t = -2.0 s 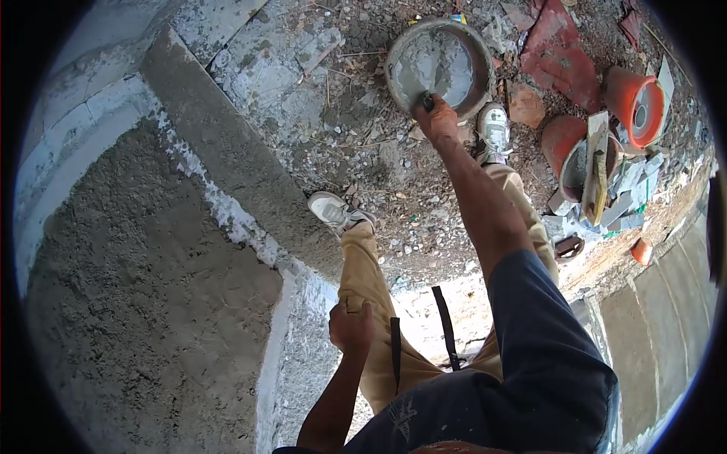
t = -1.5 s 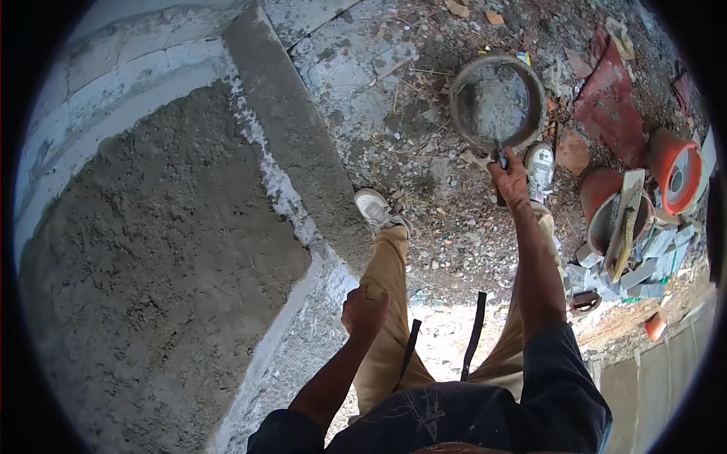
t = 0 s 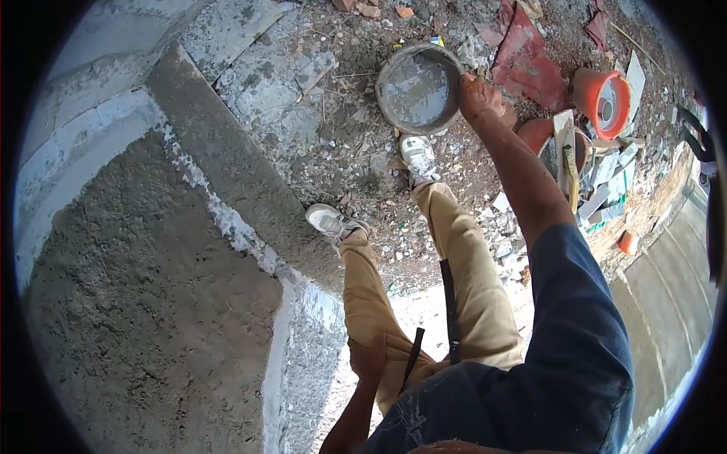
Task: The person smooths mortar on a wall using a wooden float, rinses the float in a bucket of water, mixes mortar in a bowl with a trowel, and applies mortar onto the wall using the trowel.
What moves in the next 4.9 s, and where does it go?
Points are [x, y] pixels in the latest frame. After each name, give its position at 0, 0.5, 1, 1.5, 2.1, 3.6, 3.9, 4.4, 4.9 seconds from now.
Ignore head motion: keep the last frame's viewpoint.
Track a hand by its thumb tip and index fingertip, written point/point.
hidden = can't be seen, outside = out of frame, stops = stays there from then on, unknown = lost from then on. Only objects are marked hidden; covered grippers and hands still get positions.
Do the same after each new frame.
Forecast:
metal trowel with dark handle: [448, 73] [441, 96] [429, 114] [504, 48] [87, 378] [471, 87] [362, 134] [224, 268] [414, 100]
left hand: [384, 334]/[352, 338] [383, 326]/[342, 331] [369, 326]/[326, 327] [349, 352]/[329, 341] [345, 355]/[334, 342] [397, 335]/[364, 336] [399, 334]/[365, 336] [386, 342]/[362, 339] [402, 328]/[370, 325]
right hand: [464, 87]/[464, 84] [442, 120]/[450, 113] [428, 142]/[429, 133] [451, 139]/[456, 82] [131, 406]/[112, 387] [463, 128]/[456, 106] [339, 178]/[351, 153] [262, 290]/[250, 276] [416, 119]/[424, 110]

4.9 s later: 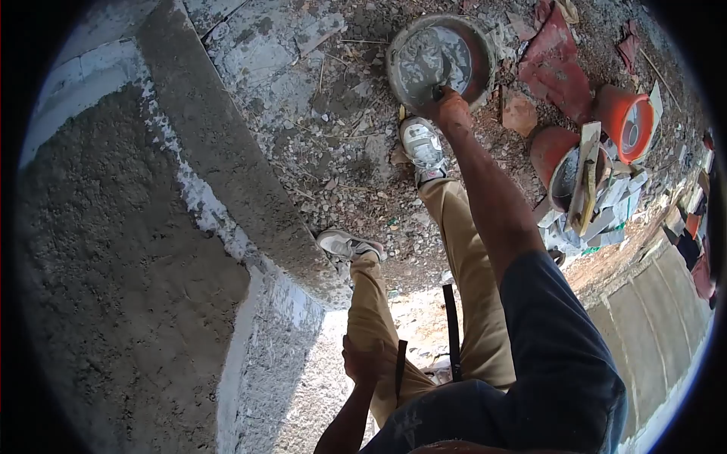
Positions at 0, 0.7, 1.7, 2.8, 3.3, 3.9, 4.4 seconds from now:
metal trowel with dark handle: [431, 77] [443, 95] [191, 344] [421, 75] [448, 89] [113, 337] [485, 77]
left hand: [381, 342]/[345, 335] [368, 343]/[328, 332] [321, 384]/[325, 372] [375, 337]/[336, 336] [353, 332]/[321, 333] [351, 344]/[336, 344] [333, 284]/[321, 283]
right hand: [430, 99]/[440, 91] [444, 133]/[440, 120] [246, 375]/[229, 355] [412, 98]/[418, 96] [446, 122]/[444, 115] [146, 357]/[136, 350] [496, 121]/[493, 101]

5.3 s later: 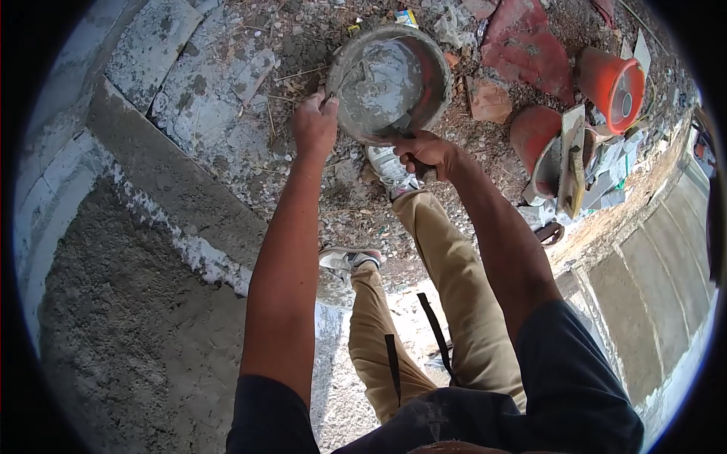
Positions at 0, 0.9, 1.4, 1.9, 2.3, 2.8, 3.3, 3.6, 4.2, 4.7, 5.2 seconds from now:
metal trowel with dark handle: [398, 127] [380, 80] [414, 100] [423, 153] outside outside outside outside outside outside outside
round gray mortar bucket: [389, 85] [385, 85] [383, 85] [349, 187] outside outside outside outside outside outside outside
left hand: [334, 99]/[322, 93] [341, 121]/[318, 117] [348, 91]/[332, 82] [343, 217]/[332, 191] [312, 447]/[287, 427] outside outside outside outside/[381, 450] outside/[387, 449] outside
right hand: [393, 146]/[393, 147] [405, 134]/[403, 111] [449, 140]/[445, 122] [462, 188]/[461, 169] outside outside outside outside outside outside outside

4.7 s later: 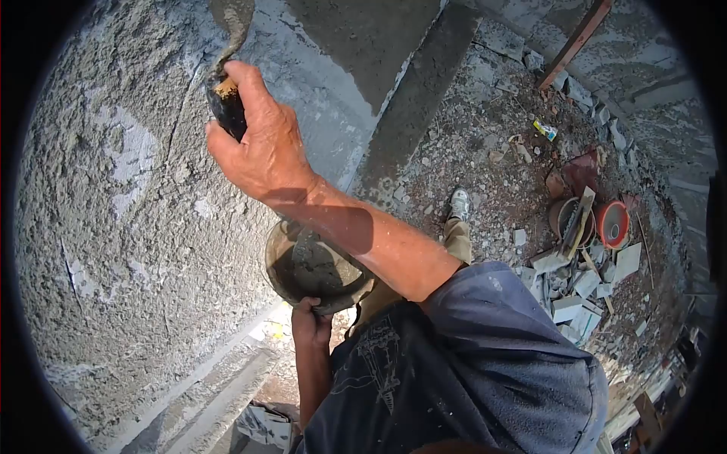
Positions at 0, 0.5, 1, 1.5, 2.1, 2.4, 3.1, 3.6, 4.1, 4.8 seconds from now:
metal trowel with dark handle: [231, 45] [345, 200] [342, 209] [678, 138] [273, 181] [331, 212] [428, 110] [588, 106] [328, 100] [358, 161]
round gray mortar bucket: [321, 261] [291, 268] [332, 212] [305, 235] [266, 238] [266, 217] [329, 199] [308, 230] [305, 189] [334, 157]
left hand: [317, 301]/[315, 281] [304, 279]/[292, 249] [309, 249]/[311, 223] [295, 280]/[294, 262] [285, 275]/[282, 257] [290, 248]/[278, 229] [306, 247]/[306, 227] [300, 279]/[299, 264] [303, 241]/[297, 225] [318, 216]/[310, 188]
right hand: [222, 119]/[236, 67] [386, 236]/[382, 209] [371, 251]/[355, 234] [631, 115]/[648, 115] [324, 189]/[302, 168] [361, 224]/[350, 205] [443, 161]/[424, 133] [541, 84]/[564, 102] [373, 130]/[365, 105] [386, 188]/[380, 163]

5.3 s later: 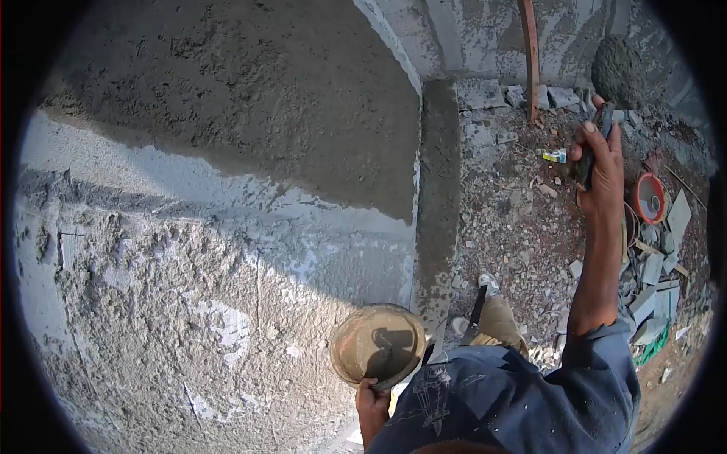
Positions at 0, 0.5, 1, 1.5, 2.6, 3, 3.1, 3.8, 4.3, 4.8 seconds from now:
metal trowel with dark handle: [608, 100] [243, 159] [408, 313] [408, 290] [373, 267] [415, 279] [419, 292] [408, 267] [411, 291] [430, 208]
round gray mortar bucket: [377, 346] [382, 349] [385, 302] [397, 307] [390, 318] [385, 283] [390, 282] [393, 275] [399, 274] [396, 317]
left hand: [372, 381]/[370, 370] [382, 385]/[377, 372] [383, 342]/[373, 326] [388, 348]/[385, 332] [390, 350]/[379, 343] [383, 317]/[371, 307] [386, 315]/[375, 304] [389, 308]/[377, 303] [395, 311]/[378, 300] [389, 356]/[385, 339]
right hand: [588, 125]/[593, 102] [272, 222]/[268, 189] [436, 317]/[428, 304] [435, 314]/[418, 306] [406, 262]/[391, 253] [444, 280]/[436, 269] [446, 295]/[440, 283] [441, 258]/[425, 253] [441, 300]/[438, 296] [448, 276]/[430, 237]

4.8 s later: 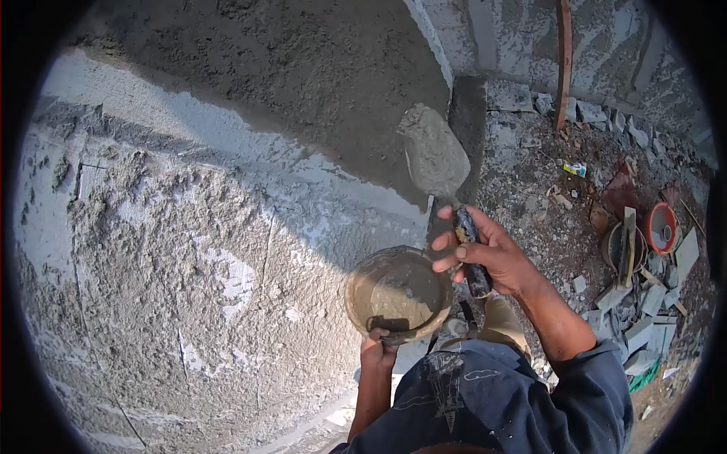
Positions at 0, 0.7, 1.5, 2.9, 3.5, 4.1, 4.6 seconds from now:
metal trowel with dark handle: [448, 182] [289, 265] [412, 302] [409, 249] [386, 328] [589, 98] [349, 49]
round gray mortar bucket: [399, 295] [368, 346] [395, 294] [397, 280] [383, 305] [387, 290] [404, 276]
left hand: [385, 333]/[384, 316] [363, 381]/[359, 367] [382, 334]/[381, 314] [388, 319]/[381, 307] [371, 344]/[360, 322] [375, 329]/[376, 317] [398, 310]/[395, 299]
right hand: [457, 248]/[444, 211] [315, 312]/[305, 288] [438, 322]/[429, 316] [446, 258]/[436, 246] [416, 348]/[414, 342] [575, 118]/[578, 108] [352, 93]/[356, 73]

